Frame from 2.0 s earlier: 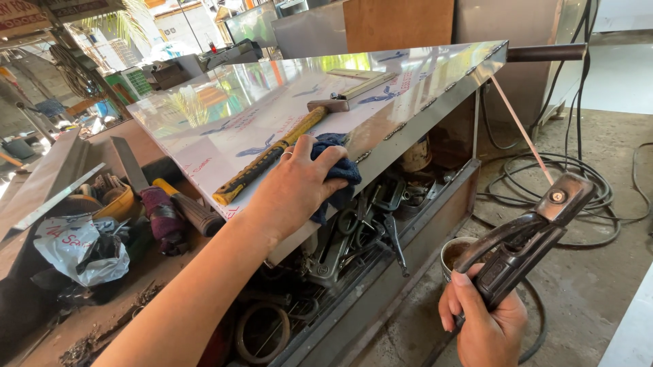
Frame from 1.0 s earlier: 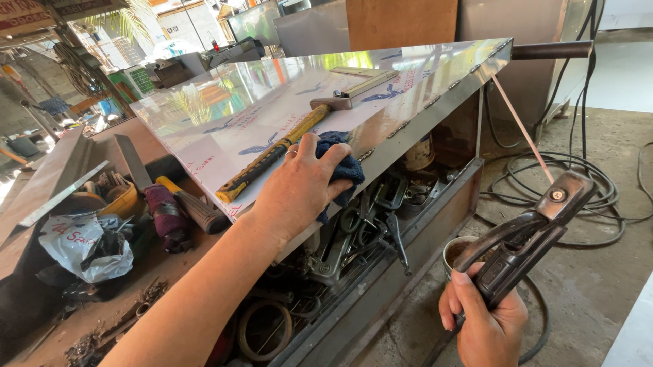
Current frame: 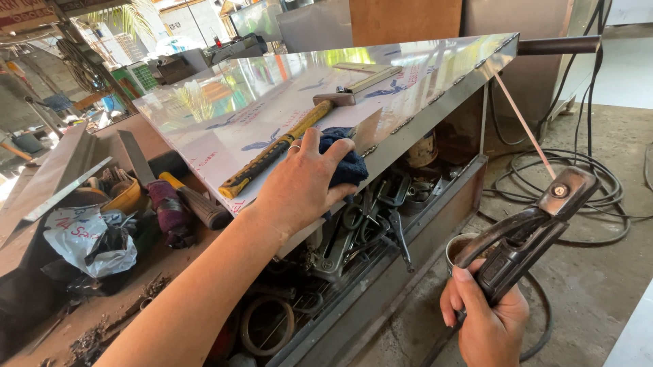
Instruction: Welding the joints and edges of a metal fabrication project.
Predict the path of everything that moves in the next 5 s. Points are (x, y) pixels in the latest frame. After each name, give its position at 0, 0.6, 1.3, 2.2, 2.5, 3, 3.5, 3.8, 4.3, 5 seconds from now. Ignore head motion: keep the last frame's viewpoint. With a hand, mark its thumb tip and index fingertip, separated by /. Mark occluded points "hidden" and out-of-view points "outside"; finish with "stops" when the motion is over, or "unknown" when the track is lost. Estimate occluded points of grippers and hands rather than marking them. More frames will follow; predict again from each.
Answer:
dark blue cloth: (344, 164) (345, 163) (346, 162) (341, 150) (332, 150) (307, 157) (305, 151) (304, 151) (308, 118) (307, 156)
black electrode holder: (527, 238) (528, 237) (526, 238) (536, 242) (544, 241) (533, 239) stops
welding rod: (525, 126) (526, 125) (525, 127) (537, 129) (546, 128) (530, 129) stops
left hand: (353, 193)/(348, 145) (351, 188)/(348, 145) (351, 189)/(349, 146) (349, 152)/(334, 130) (334, 156)/(330, 127) (292, 178)/(305, 125) (265, 162)/(288, 117) (279, 141)/(282, 114) (289, 85)/(289, 64) (328, 179)/(338, 160)
right hand: (461, 270)/(462, 271) (460, 272)/(463, 274) (459, 274)/(463, 276) (470, 275)/(471, 278) (474, 274)/(475, 276) (467, 273)/(469, 278) (467, 273)/(470, 275) stops

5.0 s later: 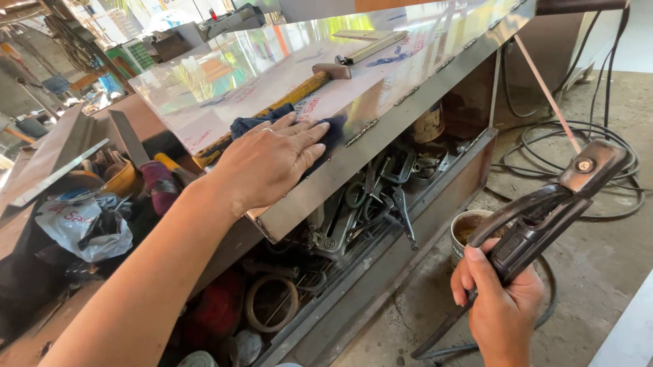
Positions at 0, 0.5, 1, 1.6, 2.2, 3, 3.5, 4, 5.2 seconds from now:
dark blue cloth: (301, 133) (310, 140) (310, 142) (312, 138) (308, 134) (309, 131) (304, 128) (307, 141) (307, 130)
welding rod: (547, 94) (559, 93) (548, 96) (550, 94) (537, 95) (543, 95) (539, 98) (543, 94) (533, 99)
left hand: (324, 156)/(334, 137) (304, 159)/(314, 140) (311, 167)/(326, 147) (307, 173)/(323, 152) (322, 159)/(334, 136) (335, 165)/(331, 140) (328, 155)/(340, 135) (294, 154)/(306, 129) (329, 154)/(337, 133)

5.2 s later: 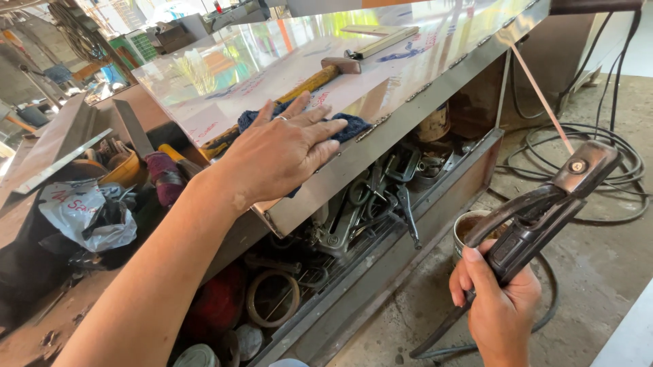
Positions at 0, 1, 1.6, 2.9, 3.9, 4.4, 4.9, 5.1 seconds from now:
dark blue cloth: (311, 126) (314, 129) (292, 139) stops
black electrode holder: (542, 212) (543, 214) (543, 213) (471, 285) hidden (426, 342) (430, 333) (425, 328)
welding rod: (542, 99) (541, 100) (542, 98) (430, 147) hidden hidden (390, 215) (381, 211)
left hand: (333, 150)/(341, 130) (336, 161)/(342, 138) (328, 230)/(328, 180) (375, 345)/(319, 270) (392, 366)/(388, 364) outside (391, 364)/(404, 355) (381, 354)/(395, 344)
right hand: (470, 251)/(471, 256) (469, 254)/(470, 257) (470, 254)/(470, 258) (432, 320)/(431, 303) unknown

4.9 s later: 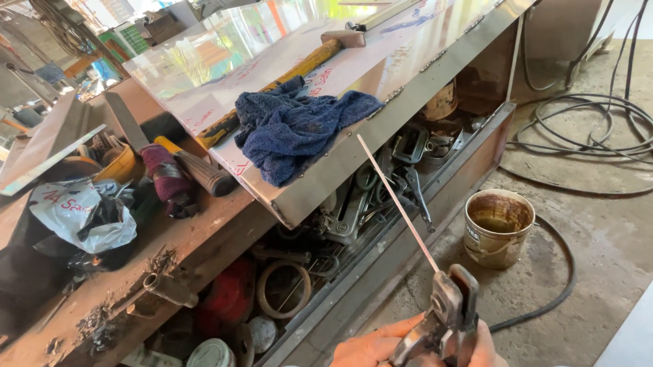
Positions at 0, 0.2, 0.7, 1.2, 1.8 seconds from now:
black electrode holder: (446, 322) (441, 317) stops
welding rod: (398, 203) (389, 200) stops
left hand: (411, 357)/(422, 347) (400, 348)/(413, 336) (392, 339)/(409, 330) (388, 341)/(409, 330) (400, 346)/(414, 332)
right hand: (443, 333)/(473, 323) (422, 342)/(449, 318) (418, 339)/(441, 305) (416, 337)/(433, 304) (422, 340)/(440, 303)

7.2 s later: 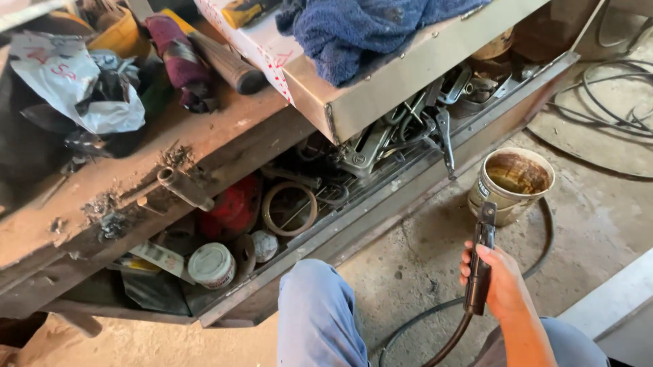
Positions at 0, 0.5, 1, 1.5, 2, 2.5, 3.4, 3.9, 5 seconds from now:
black electrode holder: (481, 260) (478, 257) (465, 276) (468, 275) (459, 311) (425, 321) (416, 313) (410, 304) (404, 306)
welding rod: hidden hidden hidden (394, 305) (373, 248) (373, 242) (381, 259) (365, 249) (356, 244)
right hand: (484, 249)/(470, 248) (482, 242)/(469, 248) (465, 261)/(455, 264) (474, 263)/(453, 259) (466, 299)/(447, 287) (429, 301)/(415, 303) (420, 291)/(406, 290) (403, 288)/(399, 283) (399, 286)/(395, 287)

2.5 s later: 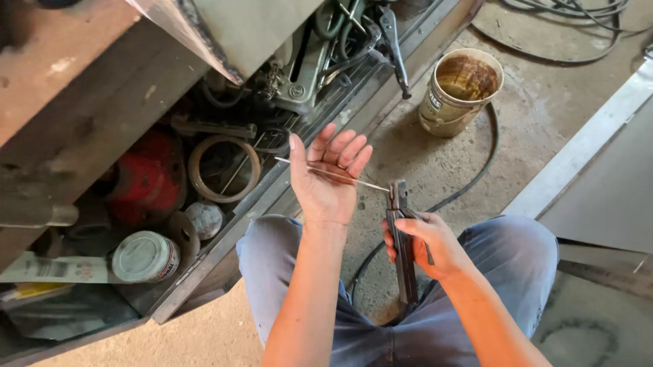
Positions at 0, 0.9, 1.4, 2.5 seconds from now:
black electrode holder: (402, 243) (392, 237) (384, 231) (379, 234)
welding rod: (333, 173) (345, 190) (325, 183) (313, 180)
left hand: (289, 140)/(330, 132) (300, 196)/(324, 157) (353, 186)/(351, 170) (336, 190)/(335, 170)
right hand: (403, 222)/(388, 227) (393, 215)/(377, 216) (374, 216)/(369, 211) (369, 215)/(366, 216)

